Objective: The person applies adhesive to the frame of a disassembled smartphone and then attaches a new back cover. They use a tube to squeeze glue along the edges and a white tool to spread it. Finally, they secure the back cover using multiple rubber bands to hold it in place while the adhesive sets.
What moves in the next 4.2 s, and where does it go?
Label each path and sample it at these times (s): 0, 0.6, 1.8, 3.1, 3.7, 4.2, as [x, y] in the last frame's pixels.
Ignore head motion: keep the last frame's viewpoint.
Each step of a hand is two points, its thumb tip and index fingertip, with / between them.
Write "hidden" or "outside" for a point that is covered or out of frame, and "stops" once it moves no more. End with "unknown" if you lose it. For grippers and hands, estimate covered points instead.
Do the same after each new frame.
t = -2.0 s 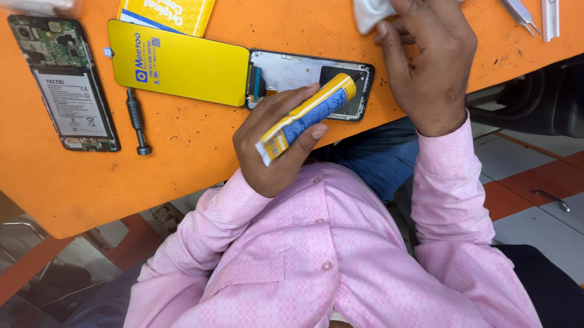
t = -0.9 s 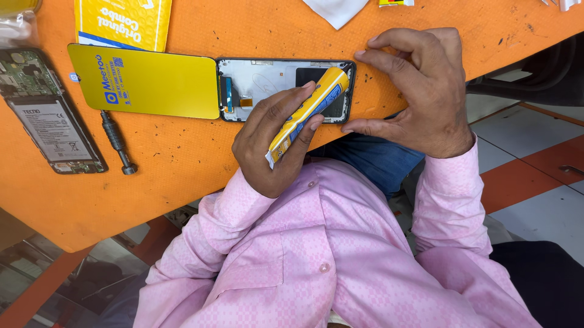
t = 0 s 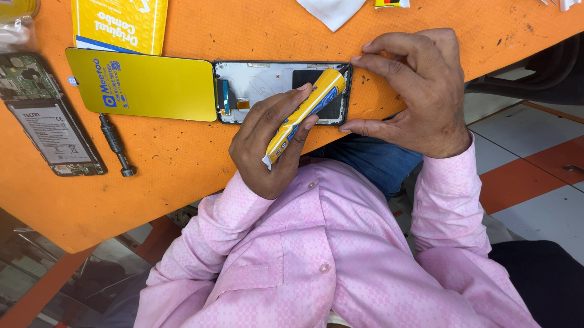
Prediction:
yellow and blue glue tube: [305, 115] [306, 115] [306, 114] [309, 199] [308, 199] [303, 201]
left hand: [311, 118]/[303, 90] [311, 118]/[303, 90] [308, 116]/[302, 90] [304, 194]/[326, 203] [302, 201]/[322, 202] [300, 210]/[318, 205]
right hand: [337, 128]/[358, 62] [337, 128]/[356, 63] [338, 126]/[358, 62] [357, 132]/[369, 124] [345, 138]/[364, 134] [353, 137]/[360, 140]

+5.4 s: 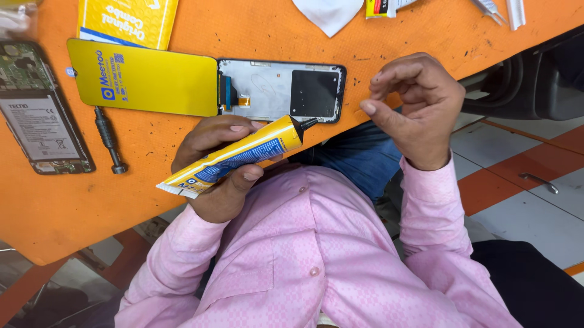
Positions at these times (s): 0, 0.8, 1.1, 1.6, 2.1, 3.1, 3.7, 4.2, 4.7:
yellow and blue glue tube: [237, 158] [305, 112] [312, 108] [310, 108] [313, 111] [314, 119] [320, 123] [326, 125] [325, 126]
left hand: [262, 173]/[241, 135] [316, 112]/[305, 80] [322, 109]/[312, 78] [320, 111]/[313, 79] [321, 111]/[316, 80] [323, 121]/[319, 92] [320, 122]/[322, 92] [328, 126]/[330, 95] [323, 128]/[328, 96]
right hand: [368, 101]/[384, 86] [390, 55]/[419, 17] [340, 123]/[373, 42] [339, 124]/[375, 48] [338, 125]/[375, 48] [342, 117]/[376, 49] [336, 119]/[376, 44] [333, 119]/[374, 48] [335, 121]/[372, 49]

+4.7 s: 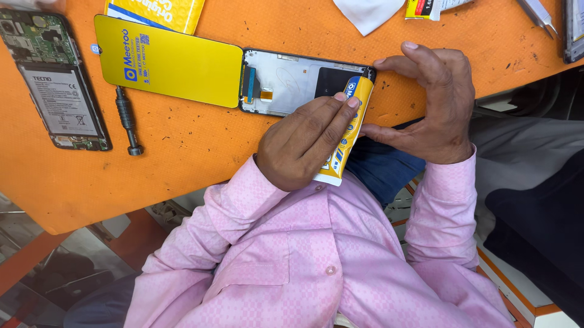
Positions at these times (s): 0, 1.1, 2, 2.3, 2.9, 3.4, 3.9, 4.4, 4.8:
yellow and blue glue tube: [344, 129] [335, 127] [321, 125] [315, 125] [305, 125] [296, 124] [287, 123] [280, 122] [273, 122]
left hand: [341, 130]/[351, 99] [331, 132]/[339, 98] [316, 128]/[322, 95] [312, 129]/[316, 96] [303, 124]/[304, 93] [293, 125]/[292, 92] [283, 124]/[282, 93] [275, 122]/[273, 91] [277, 119]/[266, 91]

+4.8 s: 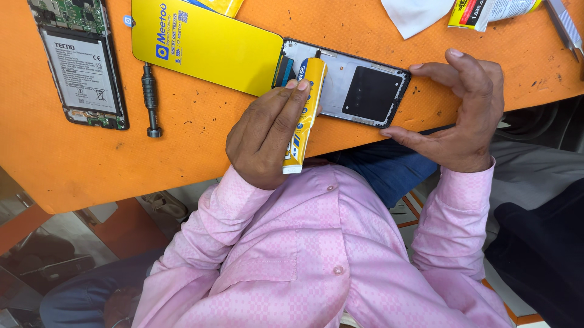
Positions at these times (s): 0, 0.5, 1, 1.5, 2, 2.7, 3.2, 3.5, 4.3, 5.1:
yellow and blue glue tube: [303, 115] [294, 112] [287, 110] [280, 109] [281, 115] [343, 120] [345, 120] stops
left hand: [306, 113]/[303, 83] [299, 108]/[289, 82] [294, 104]/[281, 79] [286, 100]/[273, 76] [301, 114]/[285, 84] [362, 123]/[357, 102] [365, 121]/[359, 101] [363, 121]/[359, 100] [365, 126]/[360, 106] [368, 124]/[363, 106]
right hand: [381, 126]/[448, 58] [380, 126]/[450, 58] [382, 128]/[451, 62] [381, 127]/[450, 59] [384, 128]/[458, 61] [386, 128]/[450, 62] [385, 130]/[445, 64] [385, 127]/[447, 64] [382, 133]/[441, 64] [390, 121]/[440, 68]

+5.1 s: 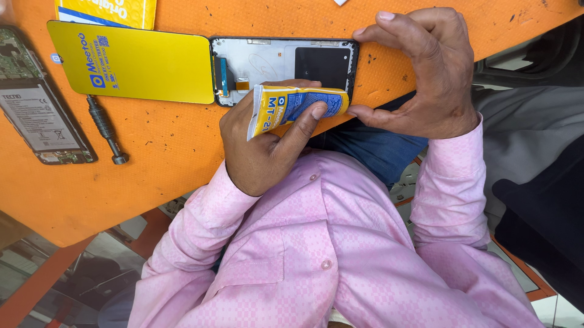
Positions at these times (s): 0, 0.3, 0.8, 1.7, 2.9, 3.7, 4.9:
yellow and blue glue tube: [297, 107] [294, 105] [293, 98] [292, 73] [277, 62] [252, 62] [235, 65]
left hand: [318, 108]/[310, 89] [319, 108]/[310, 90] [318, 108]/[311, 91] [314, 93]/[296, 85] [299, 81]/[276, 76] [277, 81]/[255, 80] [262, 82]/[244, 78]

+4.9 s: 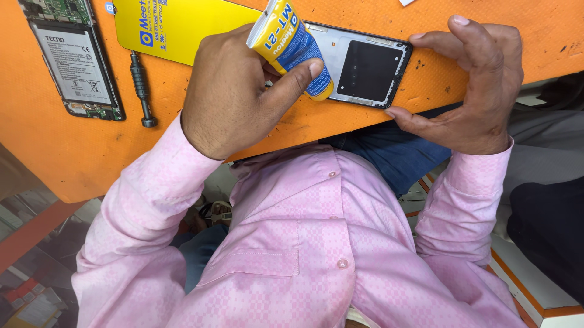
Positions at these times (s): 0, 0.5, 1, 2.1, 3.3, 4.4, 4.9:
yellow and blue glue tube: [292, 48] [287, 47] [279, 46] [253, 42] [223, 40] [80, 123] [97, 149]
left hand: [318, 69]/[296, 63] [311, 67]/[288, 60] [304, 67]/[282, 58] [282, 62]/[257, 55] [251, 59]/[234, 55] [73, 135]/[110, 106] [107, 160]/[110, 124]
right hand: [391, 99]/[458, 30] [391, 102]/[462, 28] [399, 100]/[463, 28] [405, 96]/[466, 30] [409, 96]/[468, 30] [376, 93]/[427, 24] [198, 58]/outside

